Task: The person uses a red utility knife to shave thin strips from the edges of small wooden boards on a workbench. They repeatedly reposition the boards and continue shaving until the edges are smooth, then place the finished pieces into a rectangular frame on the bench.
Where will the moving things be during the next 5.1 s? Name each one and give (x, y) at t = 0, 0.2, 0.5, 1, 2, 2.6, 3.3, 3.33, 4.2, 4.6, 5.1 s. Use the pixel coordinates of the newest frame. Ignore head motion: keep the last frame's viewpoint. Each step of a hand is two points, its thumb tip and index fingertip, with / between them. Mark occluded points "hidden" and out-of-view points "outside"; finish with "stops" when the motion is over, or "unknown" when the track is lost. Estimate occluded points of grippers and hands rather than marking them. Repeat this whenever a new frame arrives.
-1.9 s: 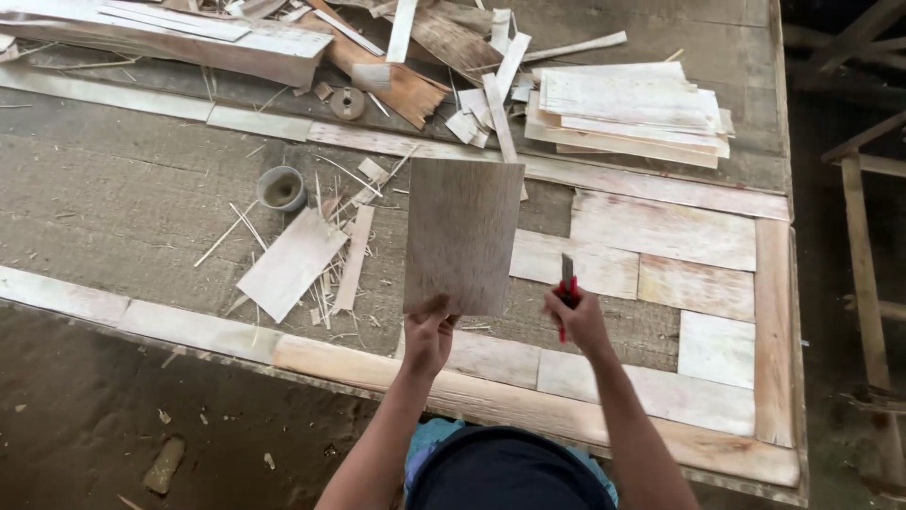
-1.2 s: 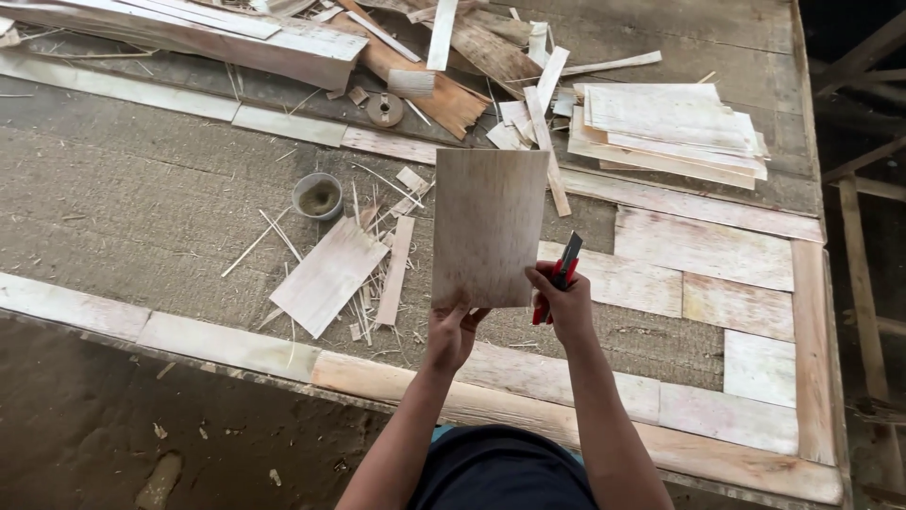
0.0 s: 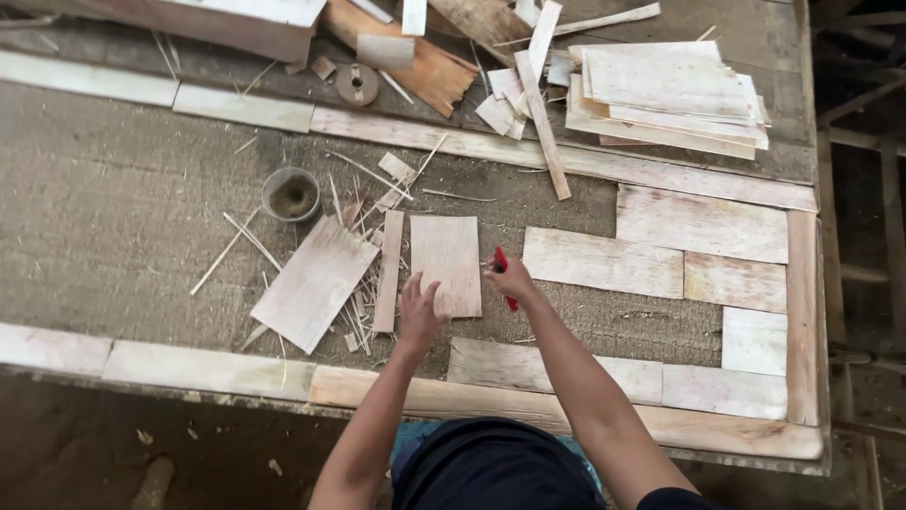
red utility knife: (503, 273) (511, 276) (502, 271) (486, 238) (478, 232) (499, 279) (500, 304) (501, 304) (505, 299) (499, 303) (495, 303)
narrow flat wooden strip: (388, 271) (388, 271) (388, 271) (388, 271) (388, 271) (391, 270) (467, 275) (469, 276) (472, 264) stops
left hand: (450, 321)/(439, 284) (449, 310)/(448, 270) (456, 289)/(466, 239) (456, 287)/(464, 229) (467, 277)/(466, 225) (401, 280)/(385, 260) (469, 274)/(460, 268) (470, 274)/(461, 267) (474, 291)/(472, 254) stops
right hand: (479, 282)/(484, 271) (492, 279)/(494, 275) (486, 268)/(491, 269) (474, 243)/(483, 239) (466, 240)/(479, 235) (480, 294)/(495, 286) (484, 308)/(490, 305) (484, 309)/(490, 304) (479, 313)/(501, 306) (472, 323)/(496, 306) (473, 323)/(495, 307)

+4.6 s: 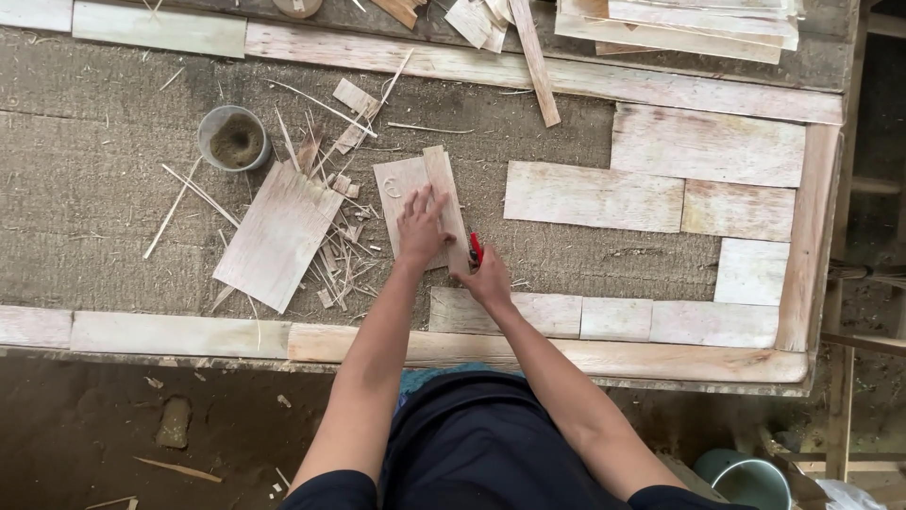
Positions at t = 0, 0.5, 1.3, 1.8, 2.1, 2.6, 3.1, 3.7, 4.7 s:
red utility knife: (476, 254) (472, 252) (470, 254) (470, 255) (470, 254) (486, 250) (471, 191) (452, 169) (464, 241)
right hand: (447, 277)/(473, 256) (448, 276)/(473, 256) (448, 280)/(473, 262) (450, 278)/(472, 262) (449, 279)/(472, 262) (469, 258)/(479, 258) (459, 202)/(467, 203) (441, 187)/(454, 182) (456, 252)/(464, 247)

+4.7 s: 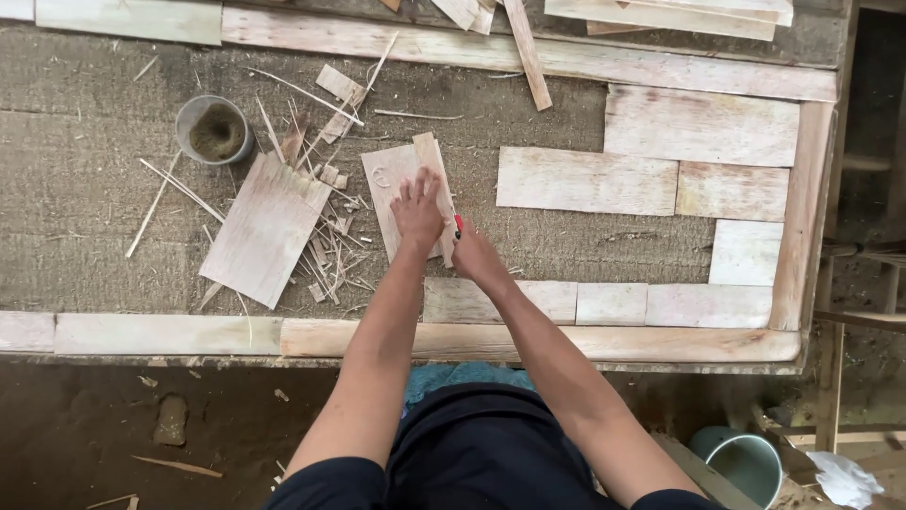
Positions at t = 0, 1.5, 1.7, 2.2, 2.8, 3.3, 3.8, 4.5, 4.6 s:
red utility knife: (459, 229) (501, 274) (509, 266) (486, 235) (479, 240) (498, 244) (510, 242) (519, 242) (524, 235)
small rectangular wooden board: (408, 201) (408, 201) (408, 201) (408, 201) (418, 205) (429, 205) (441, 214) (451, 226) (454, 229)
narrow flat wooden strip: (437, 200) (435, 200) (424, 196) (344, 214) stops
left hand: (447, 223)/(437, 178) (450, 223)/(436, 191) (438, 228)/(423, 195) (379, 237)/(374, 216) (400, 229)/(380, 215) (412, 238)/(387, 214) (422, 247)/(397, 218) (435, 260)/(412, 230) (437, 262)/(413, 230)
right hand: (450, 241)/(459, 236) (486, 270)/(487, 278) (496, 263)/(497, 269) (465, 237)/(469, 232) (457, 234)/(460, 232) (476, 239)/(480, 237) (490, 236)/(492, 234) (494, 235)/(499, 234) (500, 227)/(504, 226)

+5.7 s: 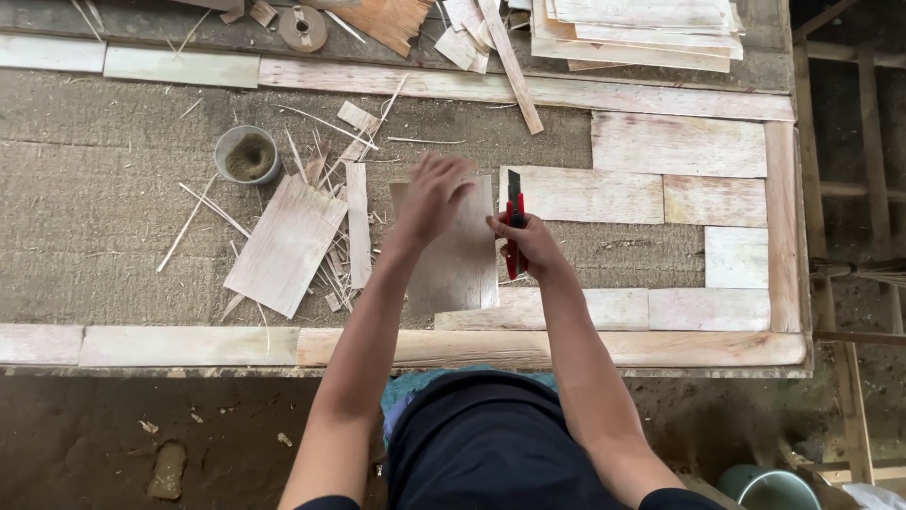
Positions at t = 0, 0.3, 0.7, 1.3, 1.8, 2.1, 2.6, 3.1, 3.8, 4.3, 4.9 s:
red utility knife: (514, 224) (518, 217) (518, 217) (518, 221) (512, 234) (504, 223) (488, 199) (472, 186) (453, 164) stops
small rectangular wooden board: (449, 245) (445, 256) (452, 264) (456, 270) (450, 267) (442, 237) (428, 211) stops
left hand: (477, 189)/(477, 170) (473, 193)/(478, 194) (477, 203)/(478, 200) (486, 206)/(489, 201) (471, 204)/(470, 199) (460, 208)/(445, 174) (404, 208)/(381, 178) (427, 204)/(416, 174) (445, 202)/(443, 169) (443, 203)/(442, 169) (437, 196)/(441, 166)
right hand: (488, 224)/(493, 223) (490, 214)/(495, 214) (489, 214)/(492, 212) (496, 217)/(495, 216) (483, 236)/(490, 231) (479, 219)/(485, 216) (467, 194)/(470, 192) (456, 187)/(460, 183) (441, 173)/(453, 169) (440, 180)/(454, 175) (435, 187)/(451, 181)

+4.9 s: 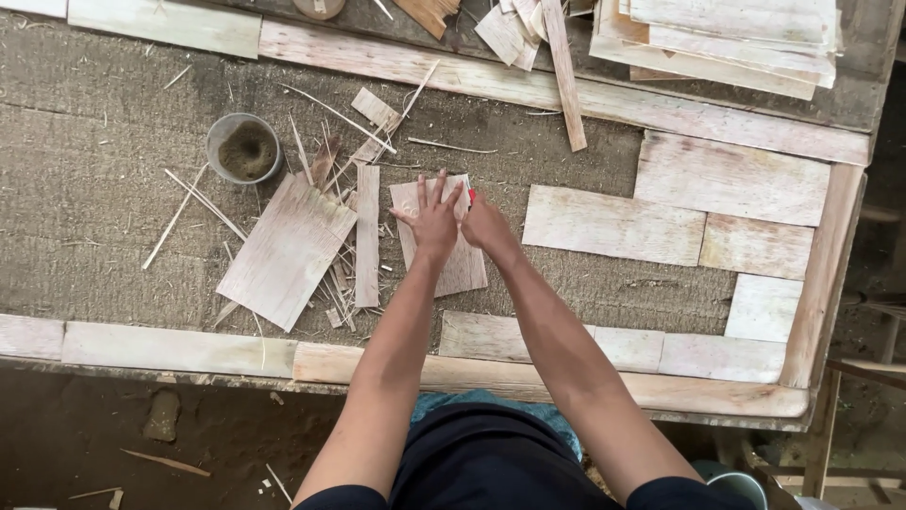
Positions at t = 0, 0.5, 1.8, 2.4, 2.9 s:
red utility knife: (473, 200) (474, 210) (485, 272) (496, 313) (508, 277)
left hand: (454, 221)/(462, 187) (461, 226)/(461, 187) (460, 228)/(462, 188) (458, 225)/(462, 186) (441, 244)/(425, 214)
right hand: (453, 222)/(471, 212) (461, 226)/(473, 218) (473, 289)/(481, 281) (487, 326)/(498, 318) (489, 285)/(501, 288)

